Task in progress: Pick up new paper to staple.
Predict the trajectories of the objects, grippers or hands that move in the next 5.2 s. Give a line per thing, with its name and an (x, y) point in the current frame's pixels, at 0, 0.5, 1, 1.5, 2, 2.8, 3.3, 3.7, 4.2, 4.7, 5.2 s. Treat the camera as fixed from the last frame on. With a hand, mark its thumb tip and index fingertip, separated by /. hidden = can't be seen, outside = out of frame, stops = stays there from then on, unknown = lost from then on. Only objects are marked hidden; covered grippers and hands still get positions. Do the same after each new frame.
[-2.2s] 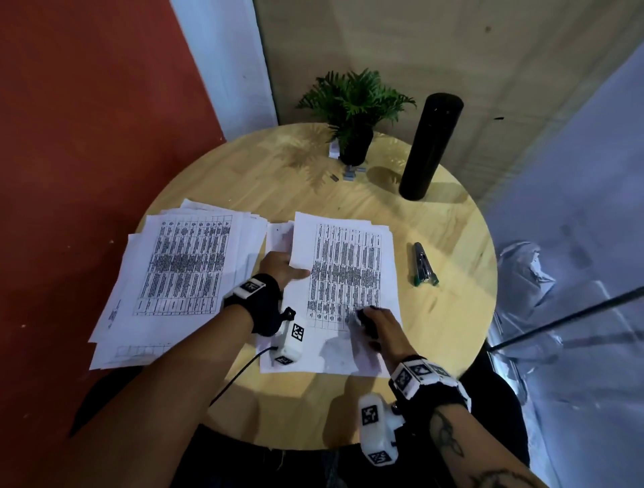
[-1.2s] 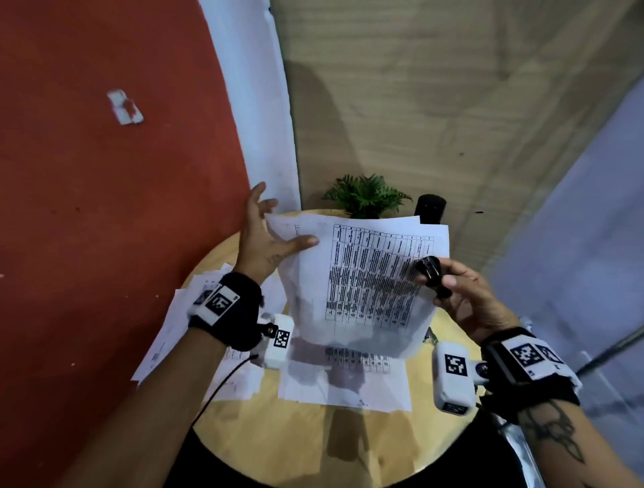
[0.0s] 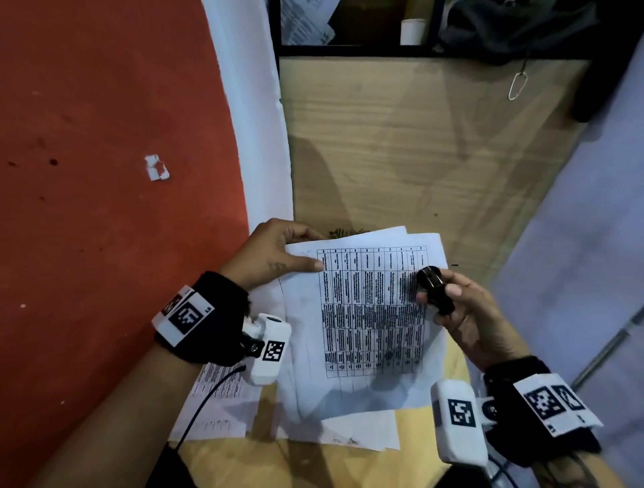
small black stapler: (435, 289) (369, 257) (349, 262) (347, 261) (344, 262) (362, 245) (362, 233) (370, 283) (371, 255) (369, 255) (382, 234)
set of printed sheets: (364, 320) (347, 318) (350, 326) (340, 333) (340, 333) (347, 321) (337, 296) (330, 290) (331, 304) (328, 302) (336, 309)
left hand: (332, 265)/(330, 250) (338, 253)/(338, 241) (341, 252)/(332, 226) (337, 259)/(334, 227) (333, 261)/(334, 232) (340, 245)/(337, 221) (341, 229)/(321, 209) (327, 241)/(314, 220) (328, 260)/(319, 242) (340, 250)/(323, 251) (334, 233)/(324, 242)
right hand: (452, 302)/(431, 272) (351, 274)/(359, 234) (342, 272)/(336, 243) (337, 268)/(340, 245) (345, 263)/(343, 250) (338, 251)/(344, 228) (342, 235)/(350, 219) (353, 295)/(360, 271) (357, 282)/(350, 249) (347, 282)/(344, 247) (353, 253)/(363, 216)

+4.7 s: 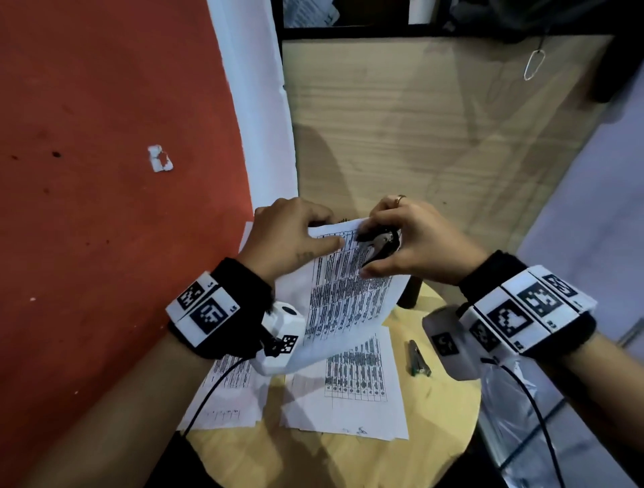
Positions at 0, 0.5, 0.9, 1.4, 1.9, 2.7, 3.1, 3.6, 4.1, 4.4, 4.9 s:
small black stapler: (379, 246) (393, 223) (368, 242) (365, 247) (360, 248) (375, 237) (371, 244) (389, 232) (376, 222) (376, 229) (385, 255)
set of printed sheets: (337, 294) (346, 302) (367, 324) (353, 325) (344, 325) (361, 323) (346, 322) (343, 302) (334, 296) (328, 280) (330, 298)
left hand: (350, 240)/(331, 242) (343, 223)/(332, 233) (362, 233)/(353, 235) (360, 235)/(355, 234) (351, 248)/(356, 241) (353, 234)/(356, 239) (347, 239)/(349, 245) (340, 239)/(337, 242) (347, 239)/(334, 243) (346, 239)/(341, 242) (315, 233)/(317, 236)
right hand: (356, 273)/(353, 237) (364, 243)/(373, 204) (353, 253)/(351, 216) (351, 250)/(347, 221) (346, 252)/(347, 232) (345, 246)/(355, 221) (340, 251)/(351, 225) (381, 211)/(374, 217) (343, 237)/(365, 225) (341, 244)/(348, 238) (369, 265)/(380, 247)

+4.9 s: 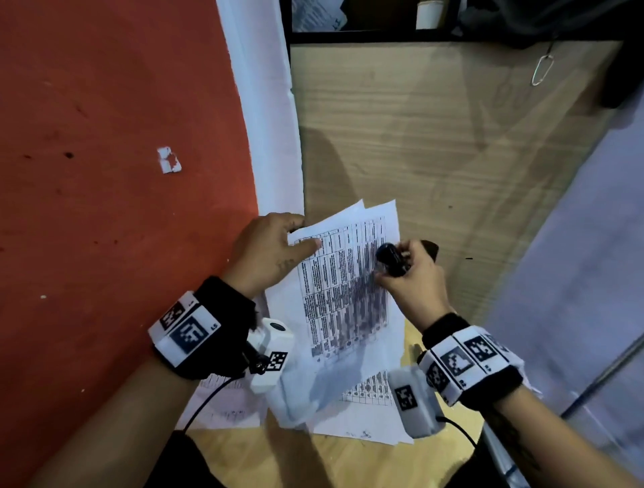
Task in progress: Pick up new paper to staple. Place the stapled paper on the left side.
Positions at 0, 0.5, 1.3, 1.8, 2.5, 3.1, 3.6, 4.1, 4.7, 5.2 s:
small black stapler: (392, 259) (394, 244) (394, 285) (408, 385) (401, 393) (397, 394) (396, 394) (396, 395) (399, 390) (384, 311)
set of printed sheets: (339, 300) (322, 300) (292, 313) (227, 364) (218, 358) (218, 370) stops
set of printed sheets: (357, 408) (357, 408) (357, 408) (357, 408) (357, 408) (357, 408) (357, 408) (357, 408) (374, 307) (372, 277)
left hand: (325, 235)/(326, 238) (298, 233)/(300, 231) (260, 299)/(252, 286) (195, 352)/(180, 342) (261, 363)/(250, 347) (323, 354)/(298, 343) (332, 354)/(306, 333) (332, 356)/(310, 334) (331, 347)/(325, 343) (326, 326)/(323, 314)
right hand: (376, 268)/(388, 250) (358, 262)/(377, 239) (373, 280)/(385, 283) (396, 389)/(400, 384) (391, 398)/(395, 395) (386, 398)/(393, 397) (385, 400)/(390, 398) (386, 400)/(393, 397) (382, 383)/(390, 393) (372, 324)/(374, 301)

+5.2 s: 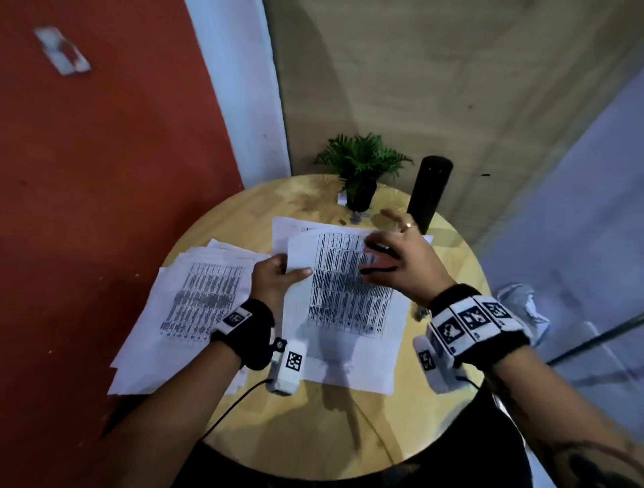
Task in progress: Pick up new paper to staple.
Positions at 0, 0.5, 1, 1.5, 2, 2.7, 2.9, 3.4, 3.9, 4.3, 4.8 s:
small black stapler: (381, 259) (380, 229) (413, 211) (419, 207) (362, 160) (359, 161) (358, 163) (354, 171) (357, 179) (387, 148) (378, 151)
set of printed sheets: (347, 290) (341, 263) (355, 278) (358, 289) (364, 334) (314, 324) (303, 331) (320, 331) (336, 342) (325, 351) (327, 280)
left hand: (309, 275)/(305, 261) (300, 216)/(228, 145) (330, 160)/(309, 142) (326, 172)/(310, 168) (339, 156)/(294, 169) (324, 173)/(308, 164) (330, 178)/(307, 168) (327, 181)/(307, 173) (325, 190)/(324, 169) (324, 148)/(326, 147) (335, 136)/(326, 139)
right hand: (365, 276)/(368, 245) (361, 263)/(348, 207) (382, 270)/(351, 181) (378, 277)/(353, 181) (355, 186)/(328, 110) (350, 168)/(319, 133) (353, 167)/(319, 128) (349, 173)/(324, 140) (328, 168)/(332, 152) (327, 180)/(332, 112) (325, 182)/(340, 122)

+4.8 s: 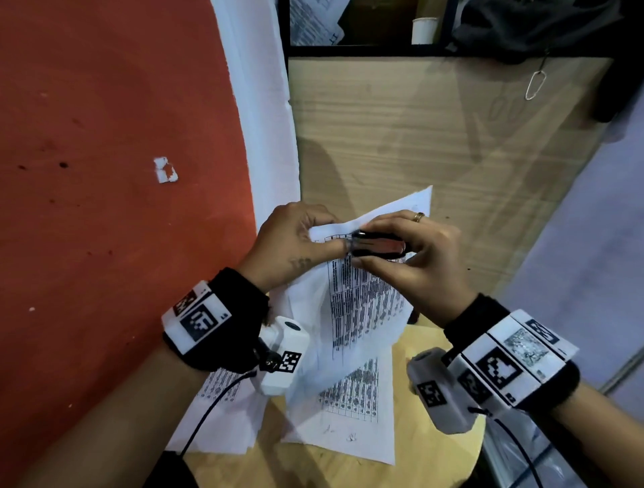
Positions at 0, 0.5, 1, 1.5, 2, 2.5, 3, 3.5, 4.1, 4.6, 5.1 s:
small black stapler: (378, 246) (381, 270) (379, 269) (376, 263) (364, 277) (374, 276) (351, 257) (347, 261) (366, 254) (365, 267) (393, 286)
set of printed sheets: (357, 297) (328, 289) (324, 304) (320, 311) (323, 308) (330, 314) (341, 335) (336, 339) (336, 322) (340, 330) (334, 332)
left hand: (360, 238)/(355, 239) (326, 239)/(319, 239) (322, 250)/(321, 242) (317, 254)/(318, 253) (334, 259)/(324, 251) (339, 253)/(323, 253) (345, 251)/(334, 255) (340, 264)/(332, 256) (342, 255)/(336, 253) (347, 254)/(343, 258) (323, 255)/(316, 259)
right hand: (353, 258)/(361, 232) (365, 281)/(371, 264) (357, 280)/(364, 261) (352, 285)/(356, 250) (347, 305)/(339, 268) (354, 305)/(347, 264) (344, 266)/(335, 240) (341, 262)/(337, 247) (344, 262)/(348, 239) (348, 272)/(353, 257) (373, 284)/(385, 276)

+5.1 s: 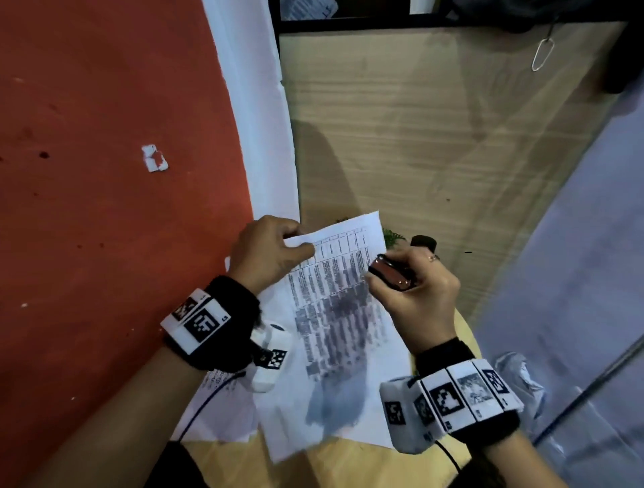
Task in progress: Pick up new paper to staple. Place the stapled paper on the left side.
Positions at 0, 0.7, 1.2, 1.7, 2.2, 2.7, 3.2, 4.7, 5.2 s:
small black stapler: (391, 273) (365, 298) (363, 281) (382, 344) (396, 405) (394, 402) (393, 400) (413, 286) (426, 282)
set of printed sheets: (330, 322) (310, 313) (315, 289) (227, 335) (225, 369) stops
set of printed sheets: (367, 428) (367, 428) (367, 428) (367, 428) (367, 428) (367, 428) (364, 304) (355, 299) (367, 292)
left hand: (316, 242)/(310, 246) (296, 260)/(296, 255) (273, 282)/(253, 257) (185, 314)/(183, 305) (205, 330)/(188, 318) (319, 356)/(287, 350) (320, 350)/(304, 338) (283, 263)/(273, 254) (351, 242)/(336, 202)
right hand: (370, 271)/(383, 262) (364, 323)/(354, 291) (371, 293)/(361, 273) (378, 340)/(380, 342) (390, 391)/(385, 399) (387, 392)/(390, 395) (388, 389)/(390, 394) (436, 307)/(411, 275) (458, 313)/(428, 268)

